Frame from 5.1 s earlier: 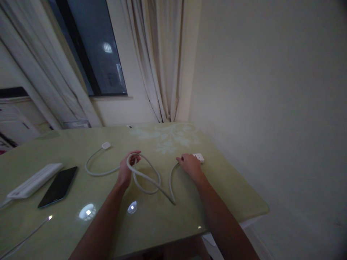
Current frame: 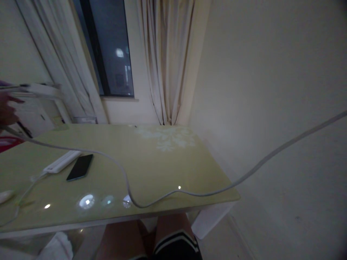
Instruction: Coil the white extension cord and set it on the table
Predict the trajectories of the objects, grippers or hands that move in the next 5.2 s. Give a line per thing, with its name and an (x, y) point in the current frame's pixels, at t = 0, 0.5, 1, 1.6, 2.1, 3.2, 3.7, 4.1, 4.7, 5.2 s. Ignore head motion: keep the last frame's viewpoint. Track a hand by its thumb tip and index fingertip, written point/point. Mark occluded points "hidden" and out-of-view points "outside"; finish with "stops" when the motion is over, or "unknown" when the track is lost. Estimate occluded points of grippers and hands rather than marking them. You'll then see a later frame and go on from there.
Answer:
white extension cord: (160, 189) (162, 201) (163, 136) (164, 142) (161, 148) (161, 148) (166, 152) (165, 154) (161, 148) (153, 151)

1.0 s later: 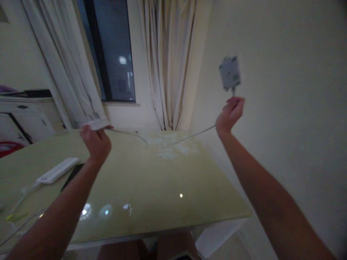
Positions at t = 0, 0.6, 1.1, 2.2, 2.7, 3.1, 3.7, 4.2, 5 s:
white extension cord: (165, 145) (166, 150) (163, 157) (163, 156) (168, 161) (167, 163) (163, 156) (154, 159) (154, 164)
left hand: (114, 130)/(116, 134) (160, 160)/(164, 165) (164, 168)/(161, 174) (169, 177)/(169, 166) (167, 174)/(171, 165) (167, 175)/(173, 167) (161, 166)/(161, 166) (151, 156)/(152, 161) (128, 151)/(131, 159)
right hand: (227, 110)/(218, 113) (171, 159)/(169, 162) (168, 164)/(163, 165) (170, 159)/(166, 171) (166, 167)/(164, 173) (166, 170)/(162, 170) (161, 170)/(161, 169) (166, 167)/(163, 162) (177, 177)/(175, 179)

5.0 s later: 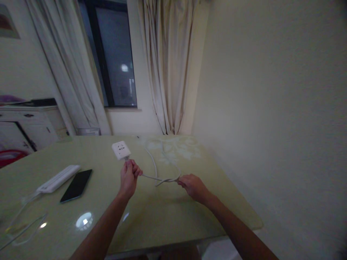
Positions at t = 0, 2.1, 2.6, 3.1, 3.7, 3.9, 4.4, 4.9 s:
white extension cord: (156, 170) (163, 147) (154, 154) (151, 156) (152, 156) (157, 161) (155, 164) (155, 165)
right hand: (179, 182)/(178, 185) (208, 129)/(207, 134) (180, 159)/(182, 160) (175, 166)/(173, 153) (171, 160)/(167, 163) (168, 163)/(166, 170) (160, 174)/(160, 173) (155, 183)/(153, 165)

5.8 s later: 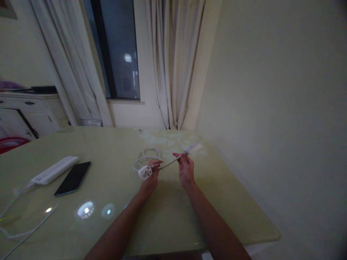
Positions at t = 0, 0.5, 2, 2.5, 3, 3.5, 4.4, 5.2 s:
white extension cord: (155, 160) (156, 161) (153, 160) (157, 165) (155, 170) (148, 169) (151, 170) (160, 182)
left hand: (159, 164)/(163, 164) (168, 173)/(166, 172) (161, 166)/(160, 165) (156, 163)/(159, 172) (154, 161)/(162, 167) (139, 156)/(149, 160) (147, 160)/(149, 158) (105, 154)/(105, 160)
right hand: (181, 154)/(175, 157) (169, 159)/(167, 157) (162, 169)/(165, 154) (166, 176)/(158, 165) (166, 168)/(165, 165) (156, 175)/(160, 172) (157, 180)/(158, 175) (191, 204)/(198, 215)

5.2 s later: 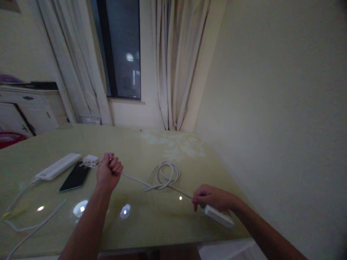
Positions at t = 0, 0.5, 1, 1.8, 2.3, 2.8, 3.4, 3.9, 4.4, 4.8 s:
white extension cord: (163, 181) (156, 158) (150, 138) (152, 153) (151, 148) (159, 150) (159, 150) (157, 154) stops

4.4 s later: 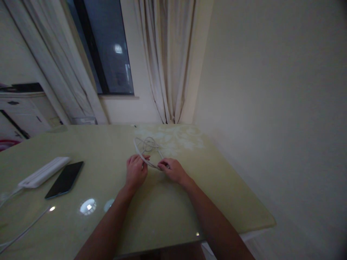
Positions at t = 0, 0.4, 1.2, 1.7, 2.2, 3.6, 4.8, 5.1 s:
left hand: (145, 162)/(150, 158) (144, 163)/(148, 160) (142, 162)/(148, 157) (142, 162)/(148, 158) (143, 162)/(149, 157) (145, 162)/(150, 157) (156, 166)/(154, 165) (151, 165)/(148, 172)
right hand: (158, 164)/(159, 167) (158, 166)/(157, 169) (157, 170)/(155, 171) (158, 170)/(155, 170) (159, 169)/(154, 167) (158, 169)/(155, 165) (162, 171)/(159, 172) (158, 176)/(157, 177)

